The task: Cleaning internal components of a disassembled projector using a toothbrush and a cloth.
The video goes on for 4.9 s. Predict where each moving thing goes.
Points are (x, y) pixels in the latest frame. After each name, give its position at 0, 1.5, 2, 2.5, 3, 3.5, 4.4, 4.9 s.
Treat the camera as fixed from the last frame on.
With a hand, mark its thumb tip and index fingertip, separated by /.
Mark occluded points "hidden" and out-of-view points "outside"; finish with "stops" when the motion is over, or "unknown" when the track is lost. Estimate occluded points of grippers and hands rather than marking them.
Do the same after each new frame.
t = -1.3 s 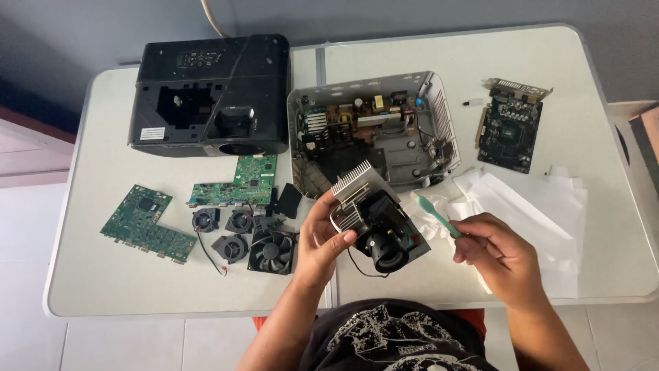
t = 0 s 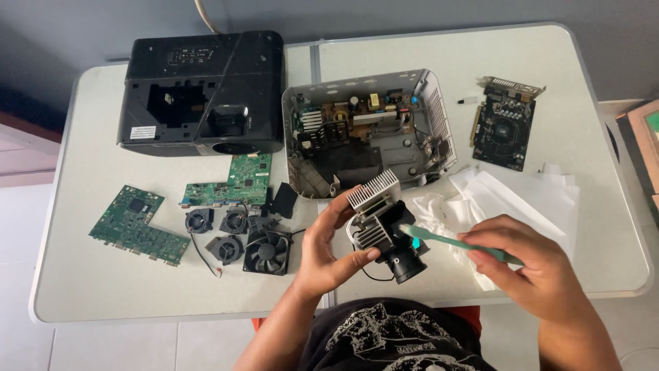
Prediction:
projector lens assembly with silver heatsink: (384, 227) (390, 224) (392, 220) (397, 215) (406, 219) (403, 219) (389, 206) (387, 202)
green toothbrush: (455, 242) (471, 213) (431, 222) (446, 211) (459, 204) (482, 198) (468, 225) (457, 231)
left hand: (376, 252)/(357, 191) (388, 253)/(359, 194) (393, 242)/(362, 187) (366, 224)/(361, 186) (373, 222)/(369, 187) (372, 225)/(362, 185) (362, 217)/(345, 180) (360, 213)/(345, 180)
right hand: (473, 257)/(463, 244) (487, 229)/(478, 214) (420, 268)/(426, 213) (427, 256)/(430, 218) (448, 242)/(437, 218) (501, 211)/(469, 196) (485, 240)/(485, 224) (472, 244)/(472, 221)

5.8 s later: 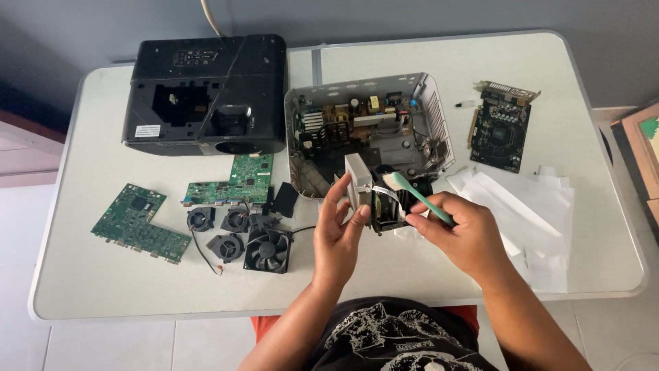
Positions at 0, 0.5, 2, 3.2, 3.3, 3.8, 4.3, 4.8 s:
projector lens assembly with silver heatsink: (383, 196) (381, 193) (379, 183) (378, 179) (377, 179) (374, 183) stops
green toothbrush: (422, 199) (420, 194) (395, 208) (392, 194) (390, 199) (423, 193) (448, 208) (437, 205)
left hand: (367, 209)/(347, 179) (367, 209)/(344, 176) (359, 202)/(328, 170) (366, 204)/(326, 171) (365, 203)/(325, 170) (359, 201)/(319, 170) (351, 202)/(316, 167) (349, 197)/(317, 167)
right hand: (411, 220)/(413, 214) (413, 216)/(418, 214) (395, 225)/(396, 222) (386, 202)/(389, 201) (386, 205)/(387, 203) (405, 211)/(405, 191) (470, 216)/(458, 209) (459, 210)/(453, 207)

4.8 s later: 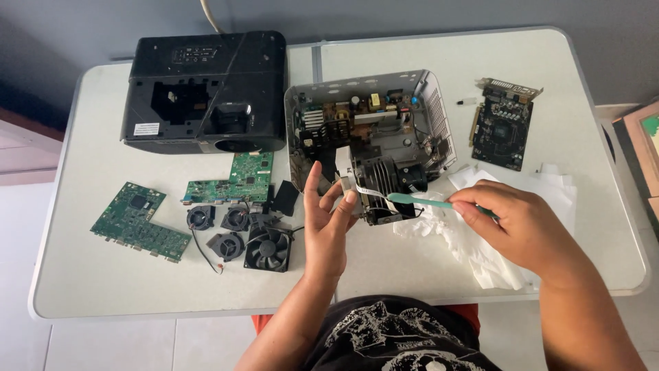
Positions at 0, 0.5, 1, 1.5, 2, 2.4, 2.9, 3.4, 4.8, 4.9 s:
projector lens assembly with silver heatsink: (377, 185) (378, 187) (388, 201) (389, 203) (394, 206) (396, 209) (402, 213) (401, 217) (402, 218) (397, 215)
green toothbrush: (439, 204) (448, 204) (461, 193) (457, 199) (456, 201) (460, 197) (465, 208) (462, 174) (472, 179) (486, 160)
left hand: (350, 196)/(317, 166) (352, 205)/(311, 169) (360, 216)/(313, 173) (362, 218)/(313, 173) (369, 227)/(319, 177) (368, 223)/(318, 173) (372, 228)/(318, 172) (372, 231)/(318, 174) (367, 219)/(320, 171) (364, 217)/(317, 173)
right hand: (461, 209)/(454, 206) (470, 209)/(464, 206) (483, 203)/(483, 181) (477, 206)/(475, 183) (476, 208)/(473, 187) (487, 203)/(486, 184) (485, 173)/(471, 152) (482, 125)/(468, 110) (499, 143)/(488, 134) (514, 138)/(504, 133)

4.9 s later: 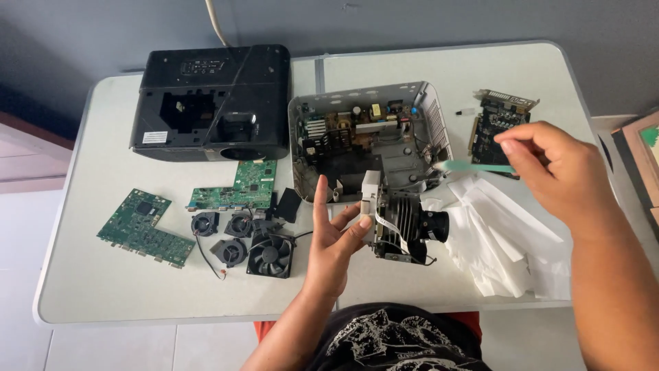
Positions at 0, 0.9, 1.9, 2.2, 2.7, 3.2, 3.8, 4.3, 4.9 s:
projector lens assembly with silver heatsink: (398, 221) (375, 190) (361, 187) (362, 187) (359, 187) (350, 186) (347, 186) (363, 195) (366, 197)
green toothbrush: (484, 168) (445, 259) (406, 233) (403, 232) (389, 227) (425, 242) (441, 237) (446, 216) (446, 200)
left hand: (366, 223)/(321, 180) (358, 211)/(341, 197) (355, 213)/(332, 206) (354, 213)/(332, 205) (351, 213)/(332, 206) (338, 208)/(324, 203) (334, 211)/(322, 205) (334, 216)/(366, 224) (336, 216)/(361, 240)
right hand: (511, 147)/(501, 142) (463, 282)/(454, 260) (431, 265)/(421, 239) (428, 261)/(417, 237) (420, 258)/(407, 236) (446, 262)/(433, 244) (461, 257)/(449, 237) (471, 238)/(464, 222) (474, 217)/(464, 204)

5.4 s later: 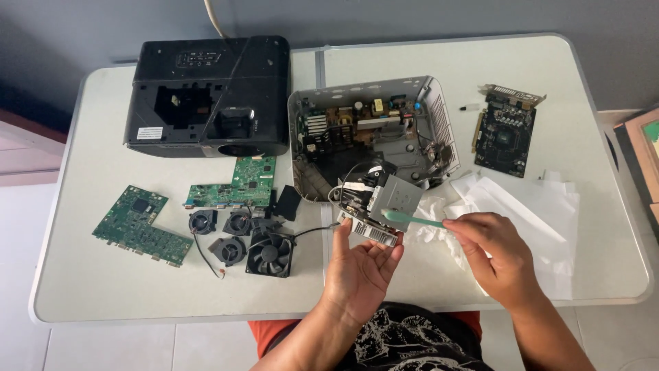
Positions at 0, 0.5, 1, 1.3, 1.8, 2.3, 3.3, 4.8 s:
projector lens assembly with silver heatsink: (377, 203) (376, 201) (376, 200) (375, 201) (364, 196) (376, 215) (406, 225) (387, 223)
green toothbrush: (430, 223) (456, 197) (429, 215) (433, 212) (449, 201) (484, 219) (479, 173) (464, 229)
left hand: (345, 220)/(373, 244) (342, 219)/(369, 244) (342, 218)/(370, 243) (341, 218)/(368, 244) (340, 217)/(345, 211) (374, 243)/(343, 210) (384, 245)/(376, 205) (374, 247)/(365, 218)
right hand: (460, 235)/(448, 223) (485, 217)/(475, 204) (462, 230)/(449, 216) (469, 229)/(457, 214) (476, 218)/(465, 204) (457, 245)/(449, 230) (434, 224)/(427, 208) (471, 235)/(495, 206)

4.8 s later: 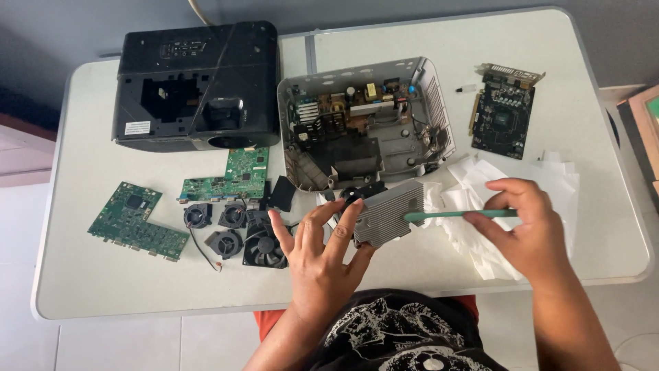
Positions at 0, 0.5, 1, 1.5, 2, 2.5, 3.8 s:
projector lens assembly with silver heatsink: (380, 211) (374, 208) (369, 202) (368, 199) (373, 203) (370, 206) (381, 199)
green toothbrush: (460, 214) (463, 211) (463, 210) (464, 214) (454, 209) (463, 213) (459, 229)
left hand: (368, 236)/(357, 206) (367, 233)/(351, 199) (363, 226)/(341, 193) (361, 228)/(336, 192) (361, 229)/(343, 196) (352, 226)/(361, 222) (357, 222)/(363, 219)
right hand: (468, 220)/(492, 189) (472, 217)/(496, 188) (473, 217)/(498, 187) (474, 217)/(495, 189) (465, 214)/(487, 183) (474, 217)/(489, 175) (422, 237)/(422, 213)

